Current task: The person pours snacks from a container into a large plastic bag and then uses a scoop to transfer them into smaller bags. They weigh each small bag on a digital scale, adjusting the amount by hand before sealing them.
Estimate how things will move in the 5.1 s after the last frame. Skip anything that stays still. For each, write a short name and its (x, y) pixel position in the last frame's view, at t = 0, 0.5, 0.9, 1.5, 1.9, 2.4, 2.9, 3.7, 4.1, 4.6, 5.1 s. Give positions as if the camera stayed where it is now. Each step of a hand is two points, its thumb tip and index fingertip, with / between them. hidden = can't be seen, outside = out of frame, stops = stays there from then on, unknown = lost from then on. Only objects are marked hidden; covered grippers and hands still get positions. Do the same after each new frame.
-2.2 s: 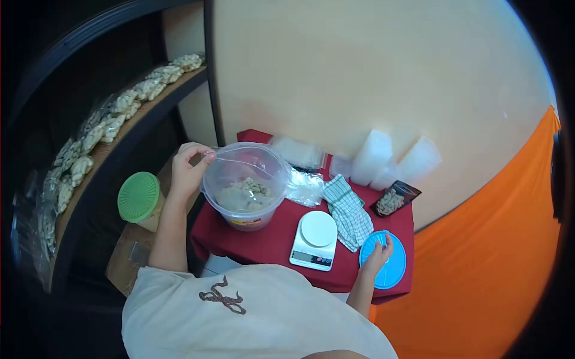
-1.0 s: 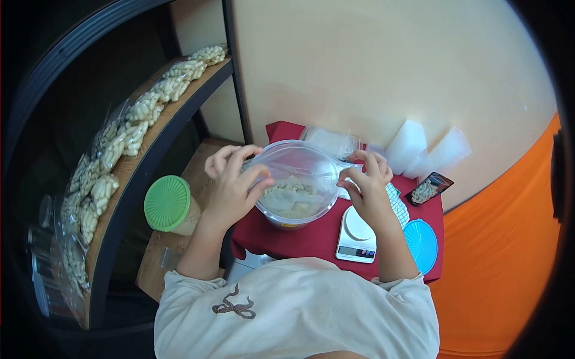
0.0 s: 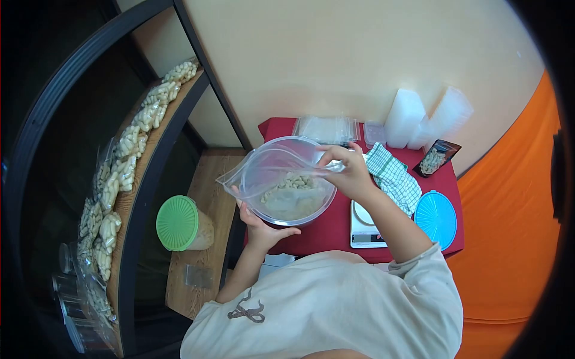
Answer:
clear round plastic tub: (288, 182) (289, 190) (283, 184) (215, 158) (200, 166) (190, 184) (185, 157) (251, 103) (254, 101) (263, 103) (305, 73)
large clear zip bag of snacks: (286, 182) (276, 147) (372, 129) (351, 181) (314, 190) (315, 191) (313, 199) (322, 200) stops
left hand: (298, 228)/(239, 201) (300, 222)/(251, 194) (299, 224)/(257, 211) (243, 202)/(190, 204) (229, 203)/(180, 208) (224, 223)/(170, 234) (226, 220)/(156, 220) (262, 178)/(221, 181) (260, 179)/(229, 158) (254, 179)/(208, 114) (260, 145)/(204, 139)
right hand: (314, 179)/(322, 154) (301, 55)/(317, 67) (468, 29)/(473, 36) (408, 128)/(415, 135) (358, 172)/(366, 175) (354, 196)/(361, 187) (359, 228)/(361, 225) (365, 229)/(367, 225) (367, 217)/(366, 205) (352, 117)/(357, 78) (381, 110)/(392, 94)

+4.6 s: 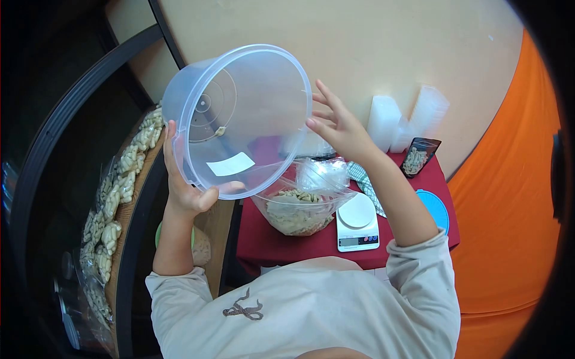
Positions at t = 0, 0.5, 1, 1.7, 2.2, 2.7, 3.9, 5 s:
clear round plastic tub: (237, 119) (268, 91) (290, 111) (283, 113) (325, 88) (198, 137) (207, 181) (205, 190)
large clear zip bag of snacks: (299, 201) (299, 201) (293, 209) (290, 209) (280, 211) (290, 215) (279, 195) (261, 185)
left hand: (230, 182)/(188, 128) (233, 152)/(184, 145) (284, 203)/(277, 195) (281, 206)/(277, 204) (257, 199)/(240, 181) (178, 211)/(136, 167) (196, 204)/(204, 202) (211, 209)/(214, 216)
right hand: (308, 121)/(312, 88) (331, 111)/(339, 96) (351, 144)/(359, 146) (346, 154)/(353, 166) (372, 137)/(386, 127) (272, 148)/(284, 140) (319, 184)/(320, 173) (308, 186)/(294, 181)

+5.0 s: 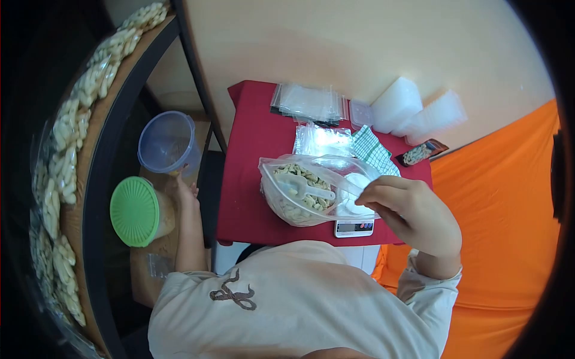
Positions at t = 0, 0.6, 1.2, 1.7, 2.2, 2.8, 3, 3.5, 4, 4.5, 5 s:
large clear zip bag of snacks: (307, 191) (302, 187) (302, 187) (302, 187) (302, 187) (302, 187) (302, 187) (314, 190) (308, 189) (302, 202) (306, 199)
translucent plastic scoop: (302, 188) (310, 192) (321, 198) (400, 227) (415, 190) (392, 197) stops
left hand: (178, 172)/(180, 178) (259, 204)/(248, 177) (259, 201)/(251, 178) (252, 190)/(245, 175) (232, 196)/(224, 183) (255, 222)/(246, 210) (253, 238)/(244, 225) (325, 169)/(269, 149) (304, 217)/(261, 189) (271, 232)/(273, 221) (250, 202)/(263, 206)
right hand: (382, 210)/(367, 200) (331, 210)/(334, 209) (357, 198)/(355, 184) (435, 227)/(433, 223) (421, 209)/(416, 210) (406, 211)/(408, 207) (407, 211)/(409, 205) (404, 221)/(407, 207) (381, 218)/(383, 211) (360, 236)/(359, 230) (373, 202)/(369, 205)

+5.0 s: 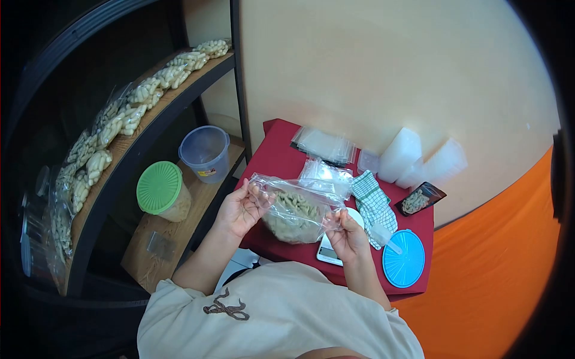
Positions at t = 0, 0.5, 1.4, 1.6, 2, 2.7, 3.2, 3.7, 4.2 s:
large clear zip bag of snacks: (295, 210) (291, 213) (286, 218) (288, 208) (293, 213) (291, 213) (294, 210) (296, 203) (293, 224)
left hand: (243, 179)/(250, 182) (249, 170)/(262, 171) (251, 171)/(261, 180) (250, 159)/(263, 164) (261, 201)/(267, 191) (254, 217)/(260, 219) (252, 209)/(259, 209) (249, 191)/(266, 189) (243, 208)/(254, 214)
right hand: (343, 212)/(338, 212) (335, 205)/(338, 197) (337, 201)/(330, 205) (335, 192)/(331, 195) (337, 205)/(333, 190) (323, 238)/(322, 229) (333, 231)/(335, 229) (336, 210)/(337, 205) (329, 239)/(334, 226)

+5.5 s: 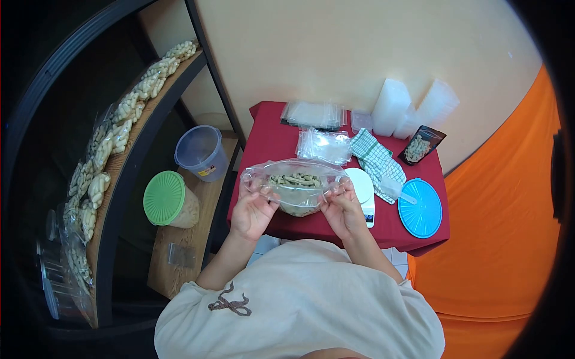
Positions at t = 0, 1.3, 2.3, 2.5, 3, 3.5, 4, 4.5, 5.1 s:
large clear zip bag of snacks: (296, 187) (297, 199) (294, 173) (287, 163) (289, 166) (286, 166) stops
small clear plastic bag: hidden hidden hidden hidden hidden hidden hidden (324, 148) (351, 182)
left hand: (262, 200)/(250, 176) (266, 222)/(261, 232) (246, 131)/(243, 130) (239, 125)/(233, 123) (255, 161)/(251, 154) (238, 195)/(235, 179) (228, 196)/(220, 180) (283, 225)/(291, 224) (350, 189)/(348, 178)
right hand: (331, 198)/(344, 186) (339, 207)/(348, 204) (349, 175)/(347, 178) (343, 168)/(339, 171) (309, 159)/(308, 154) (334, 141)/(337, 139) (376, 179)/(370, 173) (331, 162)/(329, 163) (373, 194)/(375, 195)

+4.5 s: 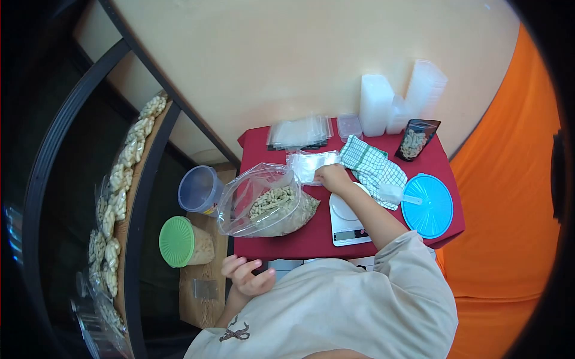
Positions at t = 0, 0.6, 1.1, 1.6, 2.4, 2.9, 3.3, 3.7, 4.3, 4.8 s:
small clear plastic bag: (313, 168) (333, 210) (375, 218) (366, 220) (380, 236) (356, 242) (343, 249) (342, 255) (312, 274) (257, 297)
left hand: (266, 268)/(270, 269) (332, 218)/(331, 205) (370, 219)/(368, 218) (384, 223)/(366, 233) (387, 241)/(388, 210) (366, 250)/(364, 219) (350, 256)/(342, 230) (351, 271)/(349, 241) (326, 296)/(316, 254) (270, 325)/(260, 265)
right hand: (322, 181)/(321, 181) (359, 217)/(362, 219) (380, 242)/(387, 224) (374, 241)/(377, 224) (383, 236)/(379, 229) (363, 244)/(357, 228) (367, 242)/(359, 236) (400, 210)/(396, 206) (401, 200)/(405, 185) (403, 200)/(405, 191)

